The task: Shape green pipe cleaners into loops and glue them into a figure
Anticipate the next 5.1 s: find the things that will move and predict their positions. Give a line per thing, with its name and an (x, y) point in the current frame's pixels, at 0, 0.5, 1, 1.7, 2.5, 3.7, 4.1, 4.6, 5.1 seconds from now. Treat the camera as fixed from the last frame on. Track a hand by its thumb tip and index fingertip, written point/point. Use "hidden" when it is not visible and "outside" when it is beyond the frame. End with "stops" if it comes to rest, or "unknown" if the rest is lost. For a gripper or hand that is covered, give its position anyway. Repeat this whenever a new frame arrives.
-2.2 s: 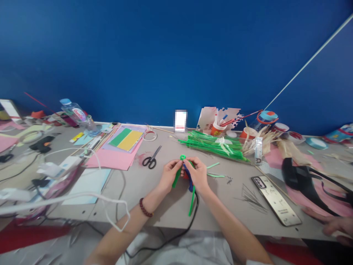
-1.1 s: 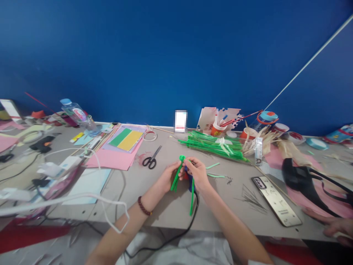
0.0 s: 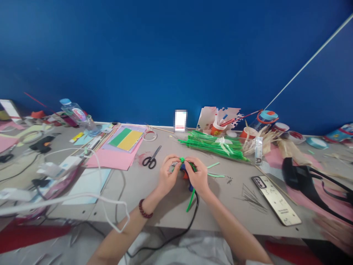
left hand: (180, 163)/(181, 162) (183, 165)/(180, 162) (183, 162)/(184, 165) (183, 163)/(185, 168) (180, 161)/(181, 169) (179, 160)/(178, 171) (181, 163)/(178, 174) (184, 163)/(180, 163) (182, 161)/(182, 167)

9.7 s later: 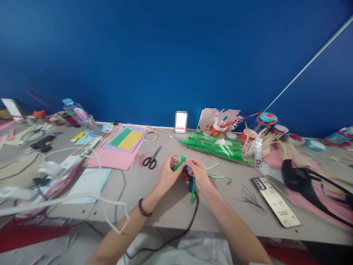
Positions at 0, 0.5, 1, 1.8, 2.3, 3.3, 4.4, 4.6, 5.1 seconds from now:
left hand: (183, 165)/(179, 157) (182, 164)/(181, 161) (182, 162)/(179, 159) (179, 160)/(175, 168) (180, 160)/(178, 166) (182, 163)/(183, 166) (179, 160)/(180, 167) (180, 161)/(180, 168) (183, 163)/(181, 161)

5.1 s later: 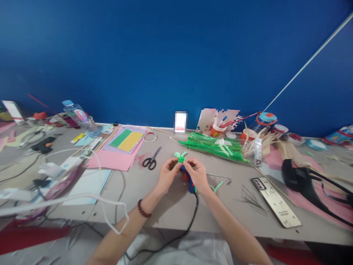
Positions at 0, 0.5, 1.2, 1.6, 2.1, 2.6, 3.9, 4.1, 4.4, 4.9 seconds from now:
left hand: (182, 164)/(180, 161) (179, 163)/(180, 164) (180, 163)/(182, 167) (178, 161)/(178, 169) (179, 161)/(176, 171) (178, 160)/(178, 170) (180, 166)/(182, 164) (181, 167)/(183, 165) (182, 168)/(185, 165) (177, 163)/(176, 170)

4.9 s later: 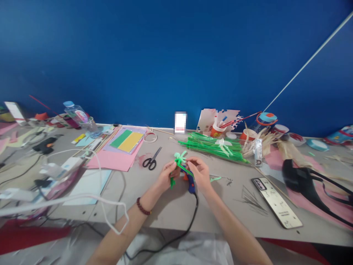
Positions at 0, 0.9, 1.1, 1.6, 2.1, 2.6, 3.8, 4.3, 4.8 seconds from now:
left hand: (177, 163)/(176, 171) (179, 161)/(178, 173) (178, 160)/(179, 173) (182, 163)/(182, 167) (179, 161)/(180, 169) (179, 162)/(180, 172) (180, 163)/(180, 171) (182, 163)/(182, 167) (179, 163)/(179, 170)

